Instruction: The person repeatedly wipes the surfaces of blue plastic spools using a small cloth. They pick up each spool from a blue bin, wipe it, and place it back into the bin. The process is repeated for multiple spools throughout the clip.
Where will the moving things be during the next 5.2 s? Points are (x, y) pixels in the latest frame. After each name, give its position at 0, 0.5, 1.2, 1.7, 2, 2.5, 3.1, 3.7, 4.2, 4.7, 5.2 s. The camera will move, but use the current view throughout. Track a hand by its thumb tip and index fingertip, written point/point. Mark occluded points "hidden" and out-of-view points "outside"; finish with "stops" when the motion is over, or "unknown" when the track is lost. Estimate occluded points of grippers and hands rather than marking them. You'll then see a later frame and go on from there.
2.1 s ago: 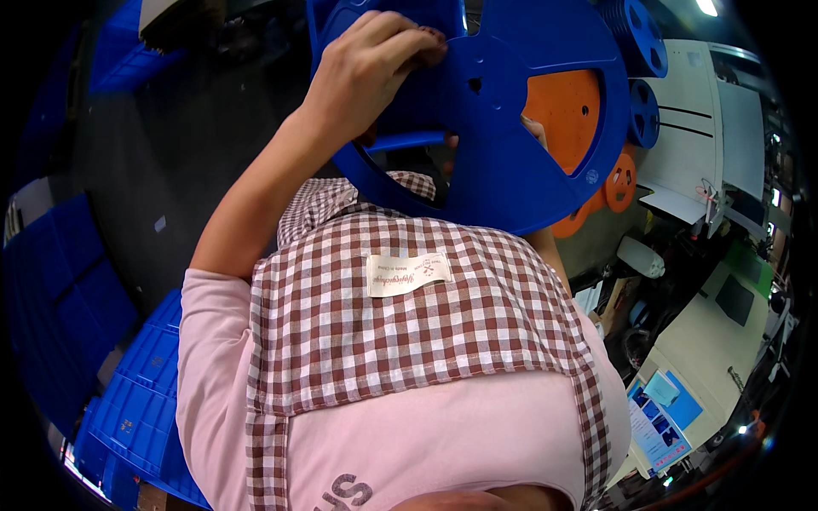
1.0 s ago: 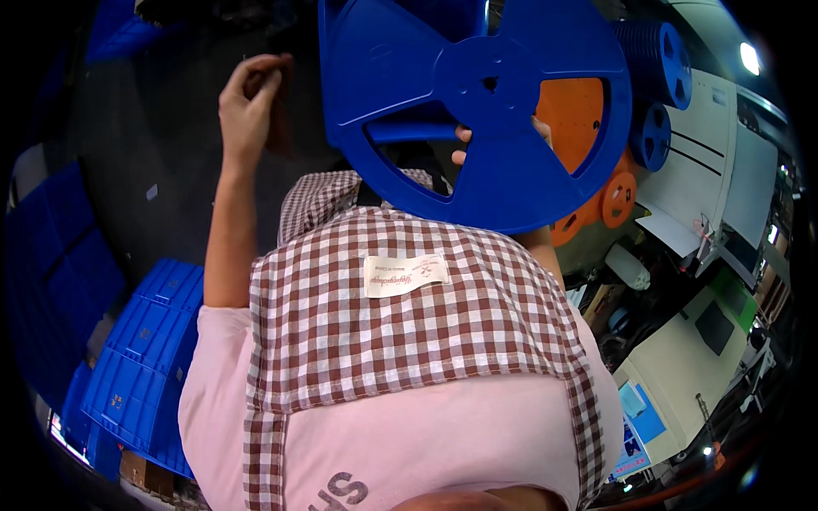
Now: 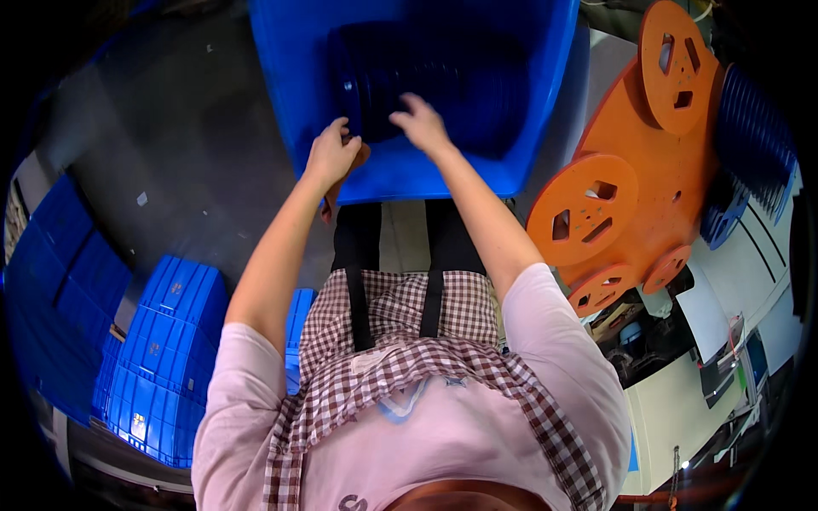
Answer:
small brown cloth: (348, 166) (355, 154) (319, 149) (382, 153) (385, 154) (372, 194) (349, 273) (393, 292) hidden outside outside
blue plastic spool: (350, 84) (348, 91) (326, 78) (385, 78) (387, 73) hidden hidden hidden hidden hidden hidden
bunch of blue plastic spools: (399, 79) (399, 89) (354, 78) (420, 87) (425, 81) (450, 72) stops
blue plastic spool: (779, 167) (779, 167) (779, 167) (779, 167) (779, 167) (779, 167) (775, 169) (784, 278) (708, 462) outside outside
left hand: (359, 134)/(346, 115) (366, 116)/(348, 104) (333, 112)/(332, 102) (404, 122)/(387, 102) (406, 121)/(382, 98) (399, 158)/(397, 162) (350, 260)/(357, 243) (400, 264)/(398, 235) unknown
right hand: (402, 103)/(411, 89) (421, 99)/(446, 85) (342, 114)/(365, 93) (412, 116)/(439, 102) (426, 138)/(459, 112) (473, 188)/(484, 159) (764, 152)/(772, 178) (769, 276)/(775, 247) (707, 417)/(693, 422) (560, 502)/(499, 491) (520, 478)/(454, 481)

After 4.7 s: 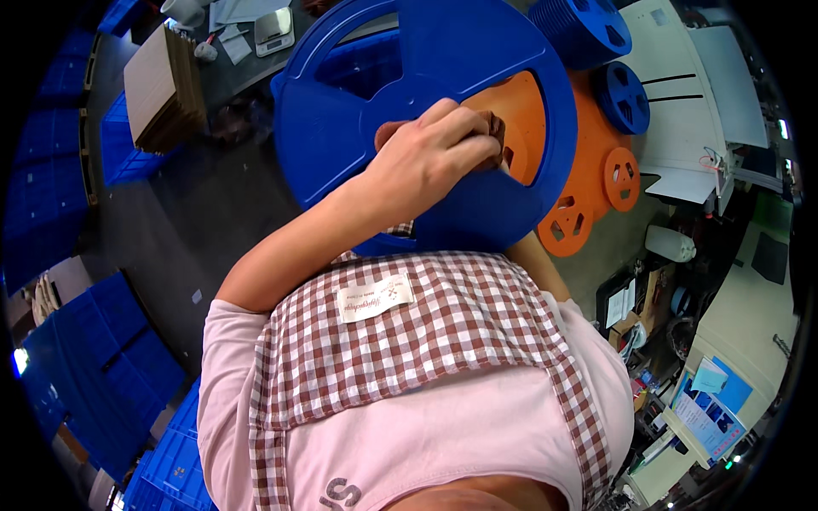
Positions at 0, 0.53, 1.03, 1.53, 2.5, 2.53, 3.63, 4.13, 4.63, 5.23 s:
small brown cloth: (473, 134) (399, 92) (318, 163) (352, 207) (298, 224) (300, 230) (332, 274) (341, 235) (318, 234) (272, 205)
blue plastic spool: (426, 118) (374, 128) (371, 131) (369, 124) (321, 154) (323, 158) (347, 148) hidden hidden hidden
blue plastic spool: (601, 19) (601, 19) (601, 19) (601, 19) (601, 19) (601, 19) (601, 19) (601, 19) (585, 0) (290, 124)
left hand: (476, 156)/(492, 146) (385, 113)/(400, 101) (309, 185)/(319, 169) (346, 220)/(353, 206) (285, 188)/(299, 186) (285, 193)/(298, 191) (329, 253)/(329, 250) (340, 217)/(341, 211) (316, 211)/(319, 204) (266, 90)/(314, 78)
right hand: (470, 132)/(422, 141) (435, 141)/(395, 146) (428, 149)/(395, 144) (438, 125)/(386, 142) (366, 181)/(359, 159) (368, 189)/(360, 167) (353, 184)/(359, 175) (545, 20)/(558, 7) (557, 19)/(571, 4) (349, 242)/(335, 165)

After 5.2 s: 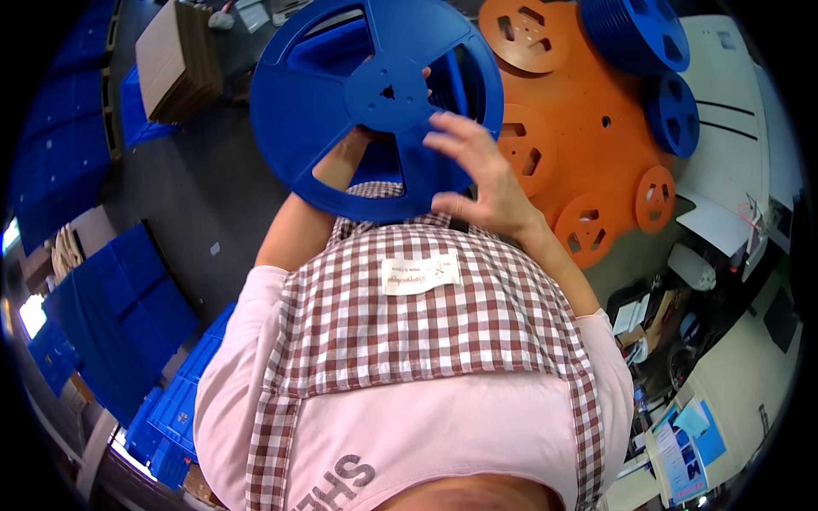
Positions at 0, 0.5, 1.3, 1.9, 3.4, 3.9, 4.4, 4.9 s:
small brown cloth: (354, 160) (319, 126) (375, 74) (432, 181) (351, 227) (367, 300) (354, 255) (338, 284)
blue plastic spool: (386, 93) (448, 88) (410, 109) (416, 118) (381, 137) (376, 130) (353, 141) hidden
blue plastic spool: (660, 28) (660, 28) (660, 28) (660, 28) (660, 28) (660, 28) (660, 28) (622, 11)
left hand: (365, 59)/(412, 58) (310, 98)/(309, 86) (385, 80)/(385, 63) (425, 183)/(440, 179) (357, 231)/(354, 215) (368, 304)/(365, 289) (355, 258)/(357, 241) (342, 290)/(343, 275)
right hand: (434, 200)/(433, 137) (446, 113)/(417, 86) (447, 134)/(404, 135) (470, 139)/(446, 141) (435, 129)/(403, 151) (378, 127)/(374, 136) (411, 133)/(411, 133) (593, 8)/(625, 11)

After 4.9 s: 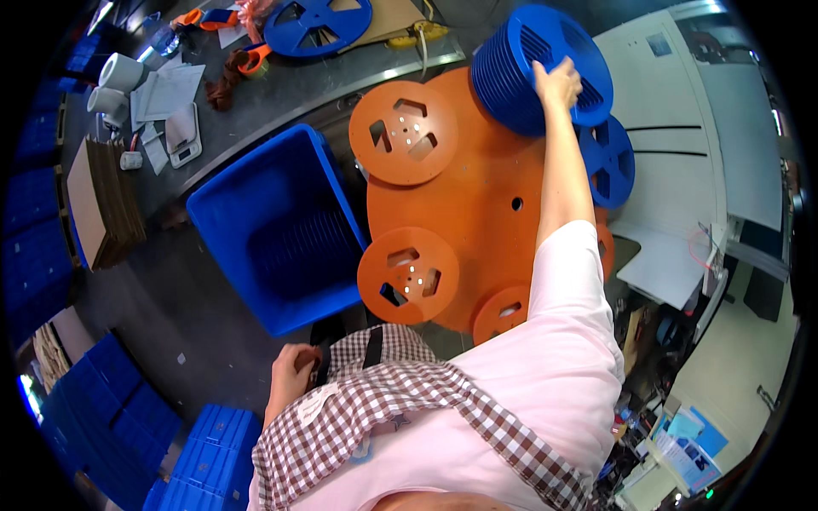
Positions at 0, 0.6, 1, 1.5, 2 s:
small brown cloth: (307, 359) (305, 339) (280, 289) (339, 236) (322, 294)
blue plastic spool: (562, 64) (489, 118) (324, 275) (312, 280) (316, 265)
left hand: (311, 364)/(310, 352) (308, 342)/(306, 330) (284, 287)/(273, 275) (340, 242)/(341, 235) (315, 300)/(319, 294)
right hand: (533, 62)/(568, 58) (521, 151)/(545, 113) (394, 249)/(353, 258) (377, 259)/(346, 255) (384, 243)/(354, 242)

